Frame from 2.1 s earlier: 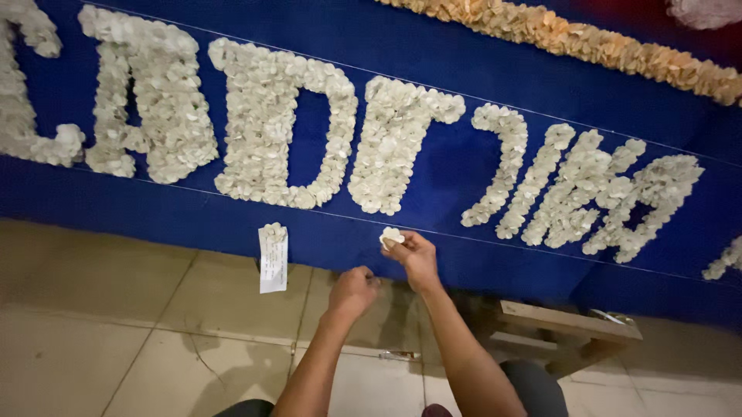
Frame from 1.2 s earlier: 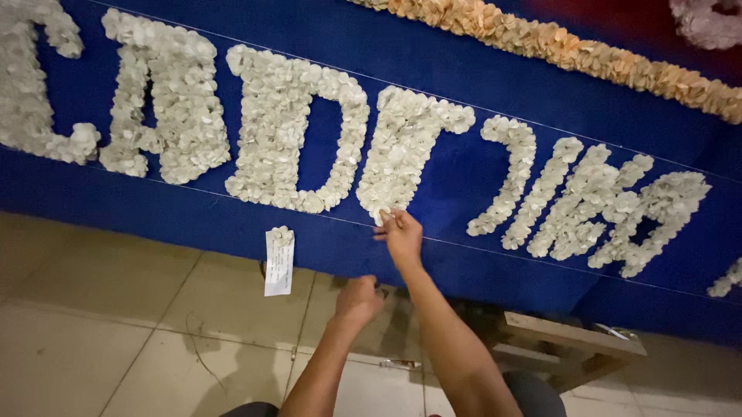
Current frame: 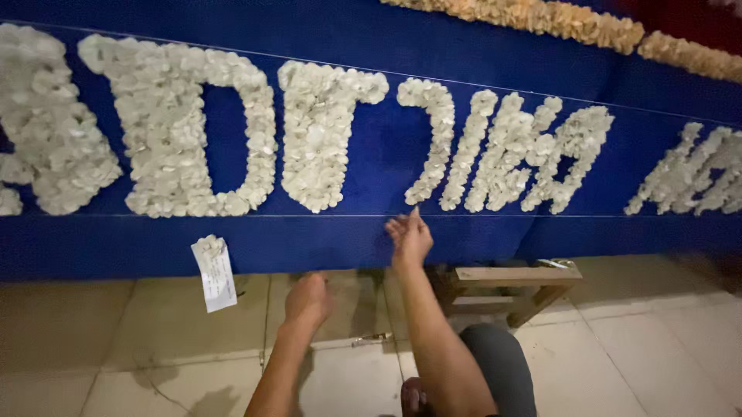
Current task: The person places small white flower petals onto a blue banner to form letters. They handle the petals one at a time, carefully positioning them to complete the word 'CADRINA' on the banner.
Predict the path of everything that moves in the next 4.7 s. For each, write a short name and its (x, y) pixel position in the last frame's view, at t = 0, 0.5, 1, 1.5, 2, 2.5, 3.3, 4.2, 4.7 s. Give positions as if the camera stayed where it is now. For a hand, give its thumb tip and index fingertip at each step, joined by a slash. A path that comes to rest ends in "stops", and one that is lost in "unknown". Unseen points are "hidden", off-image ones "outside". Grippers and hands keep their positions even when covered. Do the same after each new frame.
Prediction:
small white flower: hidden (338, 265) (410, 206) (388, 201) stops
small white flower: (409, 93) (409, 93) (409, 93) (409, 93) (355, 201) (326, 216) (324, 200) (337, 222) (324, 209)
left hand: (324, 291)/(326, 286) (337, 262)/(339, 250) (335, 258)/(336, 257) (329, 264)/(332, 263) (325, 259)/(328, 260) (329, 264)/(329, 264) (329, 271)/(330, 269) (331, 272)/(329, 270) (327, 280)/(330, 273)
right hand: (413, 213)/(406, 217) (353, 266)/(353, 257) (415, 206)/(410, 206) (410, 113)/(397, 130) (358, 203)/(358, 196) (330, 213)/(327, 208) (323, 197)/(338, 192) (341, 226)/(342, 217) (324, 206)/(324, 204)

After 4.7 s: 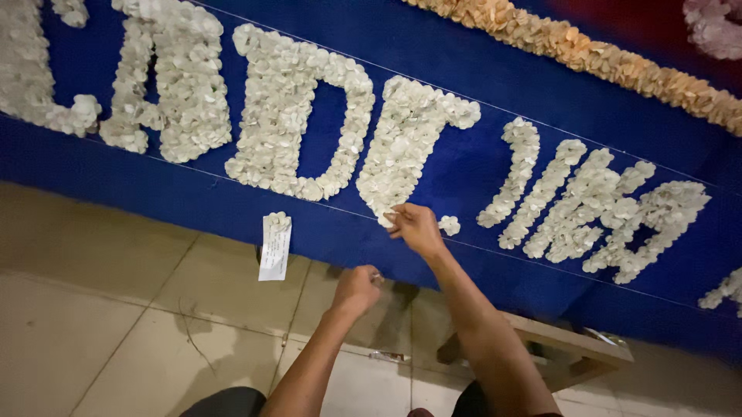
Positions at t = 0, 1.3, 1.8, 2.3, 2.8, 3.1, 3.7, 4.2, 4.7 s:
small white flower: (449, 225) (446, 223) (402, 278) (398, 344) (473, 212) (502, 144) (494, 136) (493, 138) (483, 128)
small white flower: (377, 278) (375, 284) (376, 289) (370, 308) (378, 333) (397, 315) (407, 312) stops
left hand: (375, 284)/(379, 278) (380, 290)/(377, 287) (382, 298)/(381, 294) (380, 317)/(370, 314) (385, 337)/(385, 329) (399, 320)/(397, 317) (414, 312)/(410, 311) stops
right hand: (389, 215)/(389, 213) (445, 225)/(443, 229) (403, 278)/(401, 270) (402, 348)/(396, 339) (473, 220)/(466, 215) (500, 149)/(497, 148) (490, 134)/(488, 122) (495, 141)/(490, 136) (484, 130)/(477, 127)

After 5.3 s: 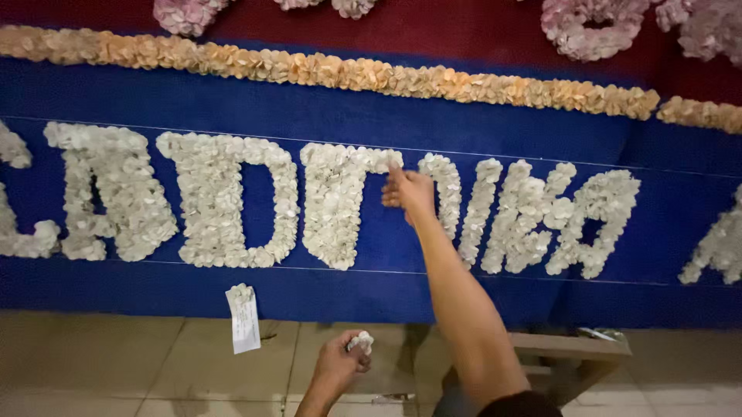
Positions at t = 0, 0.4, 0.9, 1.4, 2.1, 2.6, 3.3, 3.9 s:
small white flower: (392, 160) (392, 160) (392, 160) (396, 163) (379, 221) (371, 256) (370, 287) (364, 306)
small white flower: (362, 342) (364, 312) (407, 214) (423, 207) (402, 182) (396, 165) (393, 172) (396, 176)
left hand: (362, 347)/(367, 333) (366, 322)/(350, 290) (369, 233)/(374, 229) (398, 167)/(401, 181) (379, 225)/(374, 215) (370, 258)/(374, 252) (367, 288)/(373, 281) (362, 305)/(367, 299)
right hand: (393, 166)/(389, 182) (368, 315)/(359, 307) (427, 209)/(406, 214) (424, 205)/(421, 204) (406, 183)/(401, 179) (396, 165)/(393, 167) (394, 170)/(391, 165) (398, 173)/(393, 169)

